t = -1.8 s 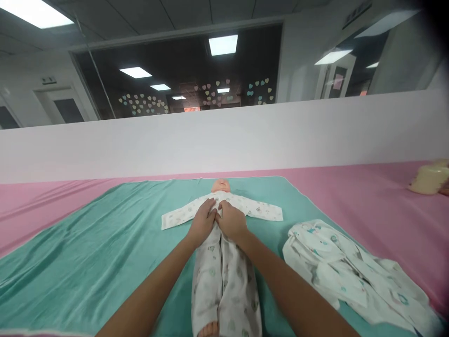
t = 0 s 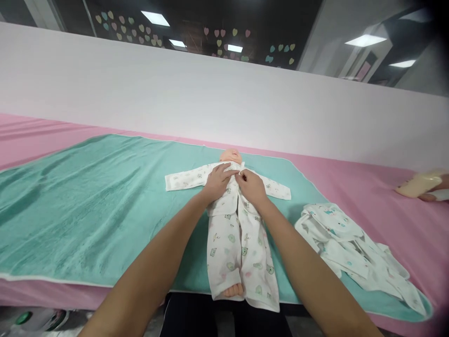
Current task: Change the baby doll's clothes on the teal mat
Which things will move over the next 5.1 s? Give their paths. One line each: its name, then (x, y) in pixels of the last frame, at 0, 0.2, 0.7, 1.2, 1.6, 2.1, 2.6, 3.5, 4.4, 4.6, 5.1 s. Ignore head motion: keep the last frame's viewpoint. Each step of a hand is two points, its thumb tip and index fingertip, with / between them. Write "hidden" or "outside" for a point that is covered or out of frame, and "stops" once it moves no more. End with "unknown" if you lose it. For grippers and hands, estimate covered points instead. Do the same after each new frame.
baby doll with white cloth body: (234, 195) (234, 195) (234, 195) (234, 195) (234, 195) (234, 195) (234, 195) (234, 195) (231, 185) (234, 186) (242, 187)
white baby shirt with pale green print: (233, 190) (233, 190) (236, 187) (238, 188) (238, 189) (238, 189) (239, 188) (205, 183) (201, 190) (204, 190) (207, 190)
left hand: (229, 176)/(238, 172) (230, 175)/(240, 172) (234, 181)/(240, 184) (240, 184)/(242, 187) (240, 184)/(240, 187) (240, 184)/(241, 188) (240, 190)/(241, 188) (181, 171)/(182, 167) (196, 174)/(197, 174) (192, 173)/(194, 173) (185, 178)/(187, 171)
right hand: (238, 175)/(242, 182) (242, 175)/(244, 182) (237, 189)/(246, 193) (246, 190)/(246, 194) (247, 189)/(247, 192) (245, 189)/(247, 189) (245, 187)/(246, 183) (275, 186)/(271, 184) (206, 179)/(204, 174) (209, 177)/(206, 172) (222, 168)/(218, 161)

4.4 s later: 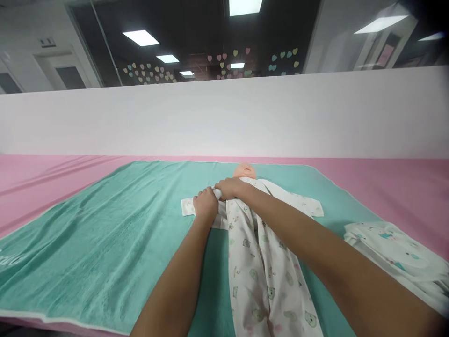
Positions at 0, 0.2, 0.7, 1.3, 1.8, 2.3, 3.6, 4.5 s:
baby doll with white cloth body: (249, 204) (253, 205) (262, 207) (260, 206) (261, 203) (255, 202) (232, 202) (246, 210)
white baby shirt with pale green print: (217, 212) (221, 212) (224, 211) (225, 214) (287, 213) (292, 211) (273, 215) (288, 223)
white baby pants with pale green print: (265, 267) (265, 267) (265, 267) (265, 267) (265, 267) (265, 267) (265, 267) (262, 279)
left hand: (210, 195)/(212, 195) (207, 195)/(209, 194) (201, 201)/(202, 192) (223, 199)/(219, 187) (231, 193)/(232, 182) (282, 200)/(276, 190) (263, 184)/(263, 180) (235, 215)/(231, 196)
right hand: (221, 200)/(219, 194) (224, 197)/(221, 192) (237, 186)/(232, 180) (231, 190)/(229, 182) (303, 203)/(311, 200) (316, 203)/(320, 208) (320, 206)/(315, 204) (278, 207)/(274, 195)

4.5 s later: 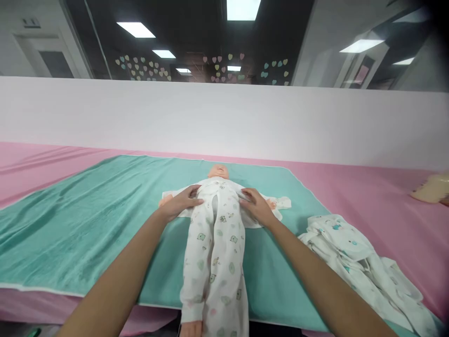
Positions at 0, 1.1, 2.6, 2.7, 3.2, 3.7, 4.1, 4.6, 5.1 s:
white baby pants with pale green print: (216, 251) (216, 271) outside outside hidden hidden hidden hidden hidden
left hand: (204, 203)/(205, 188) (201, 226)/(196, 225) outside outside unknown
right hand: (244, 199)/(243, 190) (239, 222)/(244, 225) outside/(246, 336) outside unknown

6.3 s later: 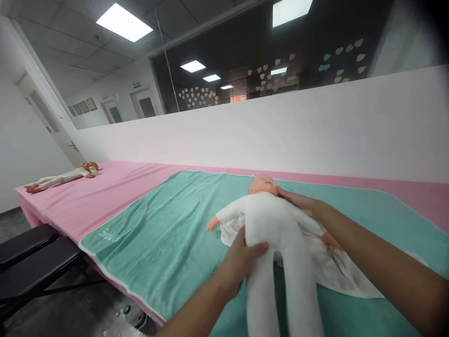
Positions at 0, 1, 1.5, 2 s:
baby doll with white cloth body: (271, 225) (206, 203) stops
right hand: (279, 187)/(273, 198) (235, 199)/(237, 188) (307, 250)/(290, 220) (338, 260)/(324, 244)

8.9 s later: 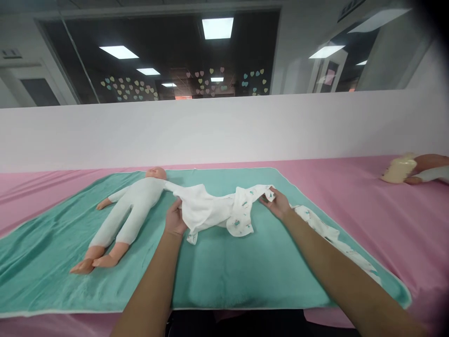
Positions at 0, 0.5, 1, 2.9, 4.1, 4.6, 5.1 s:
white baby shirt with teal print: (217, 209) (221, 216) (223, 222) (228, 269) (221, 213) stops
left hand: (185, 198)/(192, 195) (196, 197)/(195, 202) (218, 211)/(215, 214) unknown
right hand: (268, 187)/(267, 189) (242, 201)/(241, 193) (253, 205)/(245, 194) (269, 220)/(269, 226) (222, 209)/(223, 202) (229, 197)/(233, 193) (230, 194)/(230, 190)

